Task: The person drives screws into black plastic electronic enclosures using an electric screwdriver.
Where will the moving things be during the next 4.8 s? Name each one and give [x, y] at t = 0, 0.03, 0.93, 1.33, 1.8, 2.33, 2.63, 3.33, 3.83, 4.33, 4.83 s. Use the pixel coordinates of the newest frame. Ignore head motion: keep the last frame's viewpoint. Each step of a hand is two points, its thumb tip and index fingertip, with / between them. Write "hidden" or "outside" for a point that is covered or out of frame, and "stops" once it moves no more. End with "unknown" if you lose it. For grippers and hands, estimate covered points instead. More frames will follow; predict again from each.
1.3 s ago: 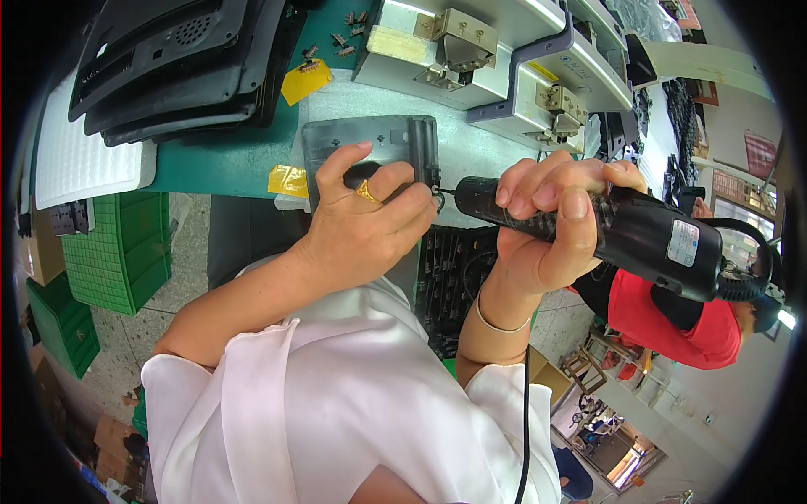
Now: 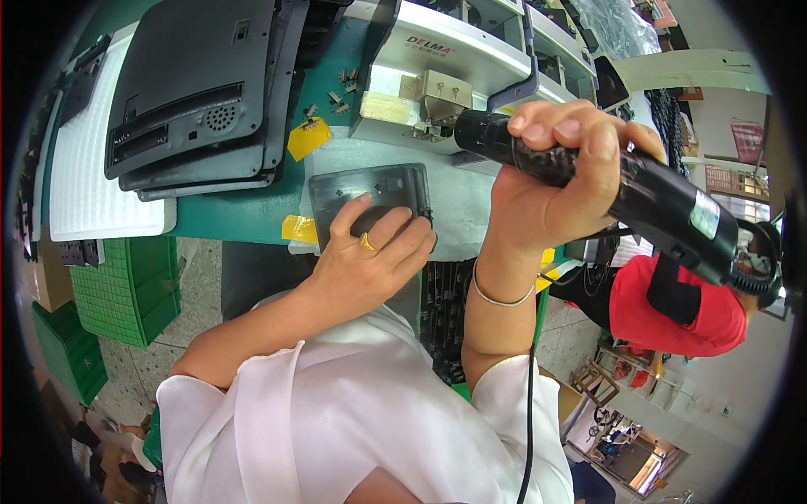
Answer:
black electric screwdriver: [612, 183] [611, 180] [599, 264] [573, 278] [559, 297] [559, 286] [557, 291] [529, 327] [576, 266] [653, 237] [654, 230]
left hand: [409, 259]/[425, 242] [409, 259]/[424, 242] [400, 258]/[421, 242] [401, 258]/[421, 243] [400, 255]/[419, 241] [401, 261]/[424, 239] [404, 258]/[419, 240] [403, 259]/[422, 238] [390, 256]/[421, 244] [387, 258]/[419, 248] [366, 264]/[385, 240]
right hand: [602, 126]/[644, 120] [599, 123]/[641, 117] [581, 243]/[622, 200] [542, 261]/[583, 222] [514, 272]/[558, 245] [510, 251]/[587, 219] [528, 253]/[572, 240] [508, 322]/[569, 281] [557, 245]/[599, 206] [656, 200]/[684, 196] [653, 187]/[682, 184]

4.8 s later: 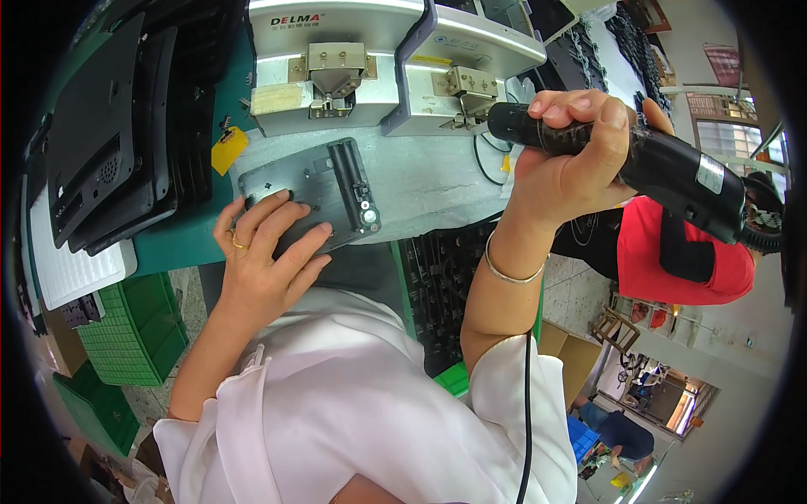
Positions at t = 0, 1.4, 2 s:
black electric screwdriver: [628, 157] [452, 231] [433, 254]
right hand: [612, 102]/[653, 96] [367, 221]/[423, 128] [326, 241]/[386, 186]

